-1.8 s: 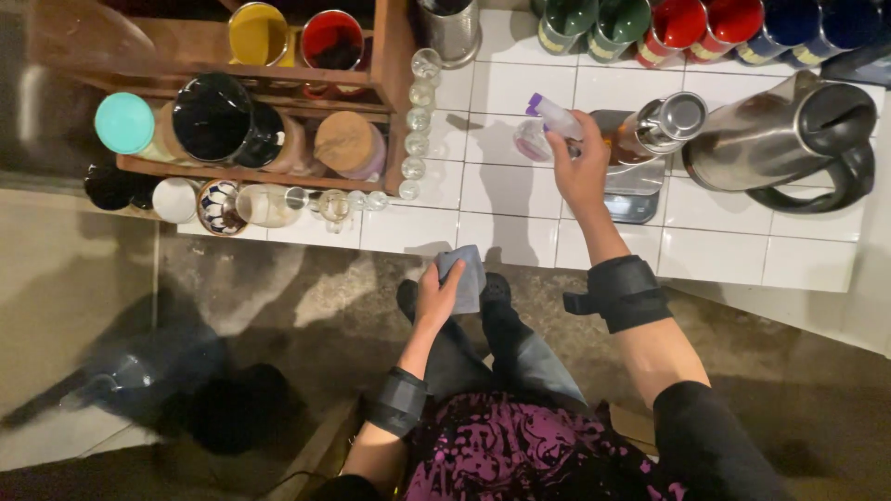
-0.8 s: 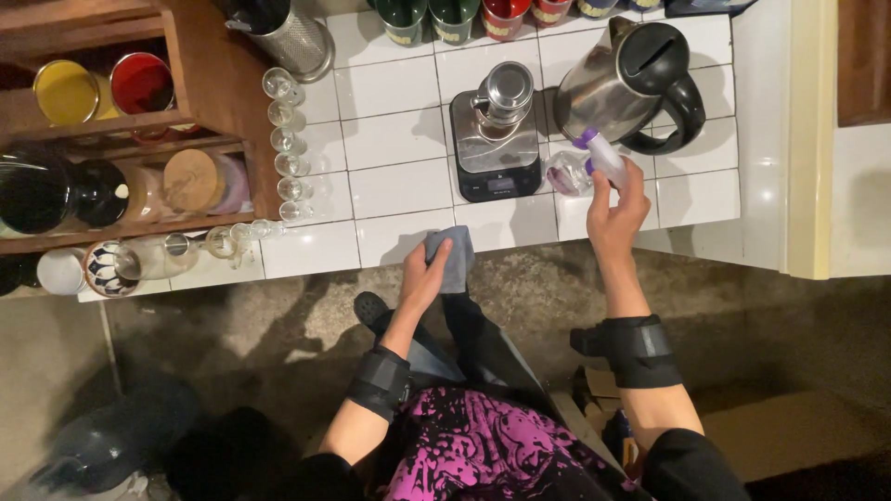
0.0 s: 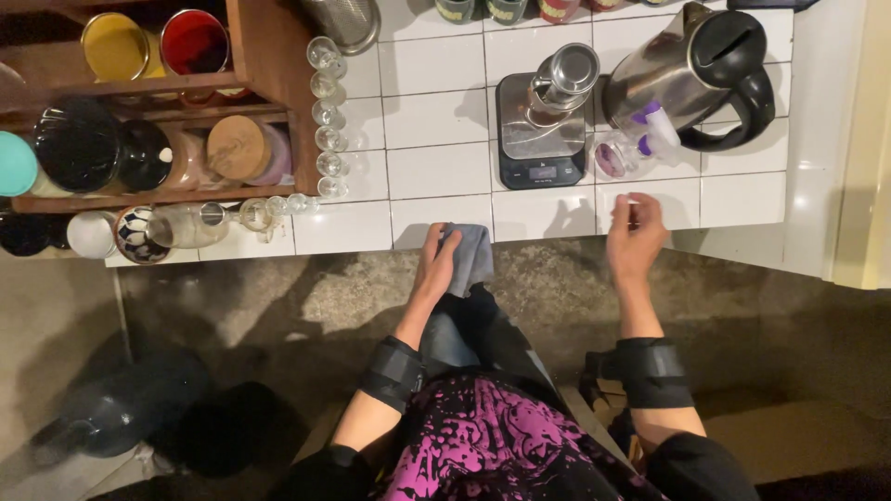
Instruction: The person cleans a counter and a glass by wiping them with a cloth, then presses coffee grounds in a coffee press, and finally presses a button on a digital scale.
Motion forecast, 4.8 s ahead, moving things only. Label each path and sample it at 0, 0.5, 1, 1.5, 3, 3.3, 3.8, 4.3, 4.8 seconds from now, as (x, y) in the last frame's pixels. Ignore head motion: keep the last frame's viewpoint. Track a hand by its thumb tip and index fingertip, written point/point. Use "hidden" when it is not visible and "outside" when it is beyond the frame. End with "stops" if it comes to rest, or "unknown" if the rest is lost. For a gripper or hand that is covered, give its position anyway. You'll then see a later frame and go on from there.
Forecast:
folded grey-blue cloth: (469, 256) (502, 241) (690, 218) (666, 206) (410, 236) (420, 236) (436, 176) (453, 74) (417, 104)
left hand: (456, 233)/(450, 224) (488, 227)/(482, 213) (512, 226)/(516, 232) (513, 250)/(521, 256) (355, 260)/(376, 267) (340, 254)/(361, 262) (357, 213)/(355, 212) (362, 191)/(355, 202) (359, 190)/(354, 199)
right hand: (617, 199)/(626, 194) (495, 245)/(502, 225) (679, 220)/(695, 196) (657, 226)/(670, 186) (419, 248)/(405, 212) (422, 235)/(423, 216) (443, 199)/(436, 154) (450, 98)/(458, 48) (429, 122)/(403, 88)

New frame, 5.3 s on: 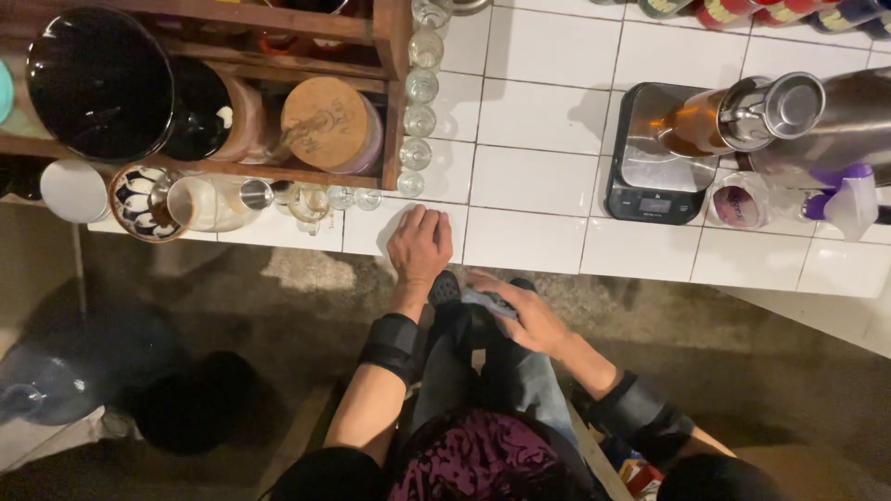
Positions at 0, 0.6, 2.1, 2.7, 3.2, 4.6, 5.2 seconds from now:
folded grey-blue cloth: (489, 299) (535, 193) (460, 231) (534, 185) (465, 236) (561, 220) (589, 72)
left hand: (444, 213)/(436, 225) (440, 213)/(433, 224) (399, 247)/(400, 263) (382, 285)/(390, 294) (375, 295)/(385, 306) (461, 243)/(457, 254) (460, 208)/(452, 218)
right hand: (488, 308)/(474, 285) (507, 211)/(543, 168) (457, 246)/(442, 212) (529, 188)/(539, 156) (457, 241)/(443, 226) (532, 242)/(557, 202) (573, 99)/(599, 46)

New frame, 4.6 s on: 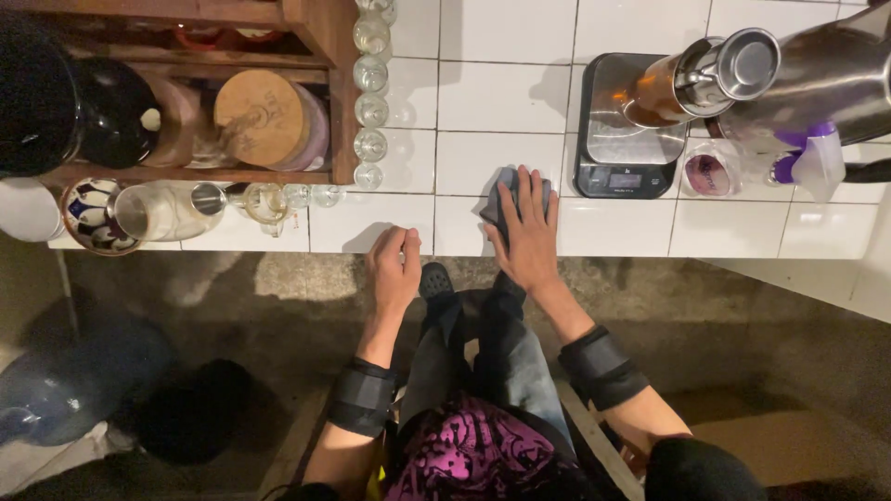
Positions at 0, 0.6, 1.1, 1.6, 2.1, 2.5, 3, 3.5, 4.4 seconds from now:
folded grey-blue cloth: (514, 199) (533, 45) (440, 106) (499, 39) outside (444, 23) (433, 220) (511, 145) (473, 174)
left hand: (413, 230)/(412, 242) (413, 196)/(405, 206) (413, 194)/(406, 203) (413, 190)/(405, 200) (410, 182)/(402, 190) (409, 186)/(404, 193) (394, 190)/(392, 206) (375, 223)/(394, 237) (314, 290)/(351, 293)
right hand: (488, 224)/(508, 181) (522, 75)/(539, 18) (458, 138)/(426, 103) (501, 80)/(494, 24) outside (461, 54)/(434, 4) (470, 252)/(426, 219) (518, 175)/(501, 129) (484, 196)/(459, 161)

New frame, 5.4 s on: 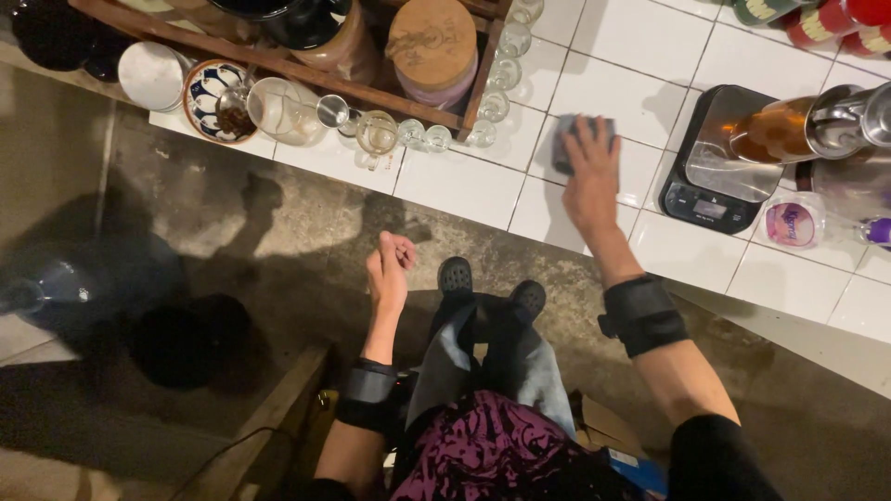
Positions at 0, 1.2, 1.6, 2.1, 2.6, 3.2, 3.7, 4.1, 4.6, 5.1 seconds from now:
folded grey-blue cloth: (579, 145) (545, 195) (556, 194) (566, 188) stops
steel coffee filter press with lid: (860, 120) (860, 120) (860, 120) (860, 120) (852, 104) (837, 108) outside outside outside (854, 98)
left hand: (384, 235)/(411, 251) (521, 206)/(502, 181) (573, 198)/(561, 206) (829, 151)/(790, 147) (874, 87)/(840, 85) (858, 94)/(809, 121) outside/(876, 110) outside outside/(882, 119) (854, 92)/(821, 128)
right hand: (580, 169)/(564, 132) (604, 207)/(604, 200) (711, 229)/(687, 254) (884, 186)/outside (841, 160)/outside (829, 154)/outside (819, 164)/outside (839, 153)/(885, 114) (832, 155)/(862, 122) (838, 153)/(873, 118)

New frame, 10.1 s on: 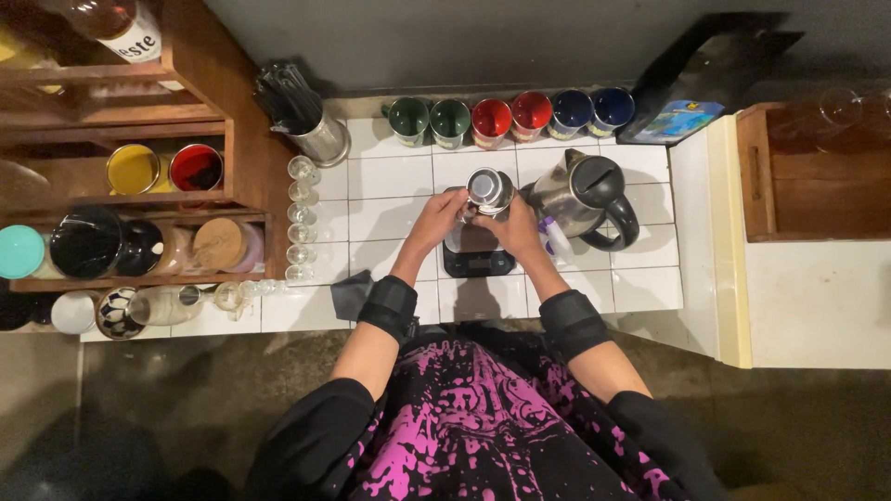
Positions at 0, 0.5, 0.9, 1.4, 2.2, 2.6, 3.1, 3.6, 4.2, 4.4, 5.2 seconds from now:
steel coffee filter press with lid: (487, 188) (487, 179) (478, 196) (439, 197) (394, 225) (406, 221) stops
clear glass of coffee: (484, 213) (485, 208) (489, 215) (479, 206) (477, 208) (479, 210) (491, 203) (497, 206) (420, 261) (414, 263) (422, 273)
left hand: (463, 191)/(466, 211) (460, 182)/(469, 200) (455, 193)/(456, 211) (416, 201)/(420, 216) (380, 231)/(385, 240) (380, 230)/(363, 227) (494, 231)/(462, 186) (510, 225)/(481, 187) (437, 267)/(402, 250) (433, 269)/(397, 252) (453, 277)/(413, 263)
right hand: (475, 223)/(491, 192) (474, 223)/(488, 196) (474, 224)/(495, 193) (471, 225)/(494, 193) (469, 227)/(493, 194) (469, 232)/(494, 194) (496, 252)/(506, 229) (507, 271)/(510, 256) (502, 284)/(502, 281) (501, 288)/(506, 289) (567, 258)/(597, 240)

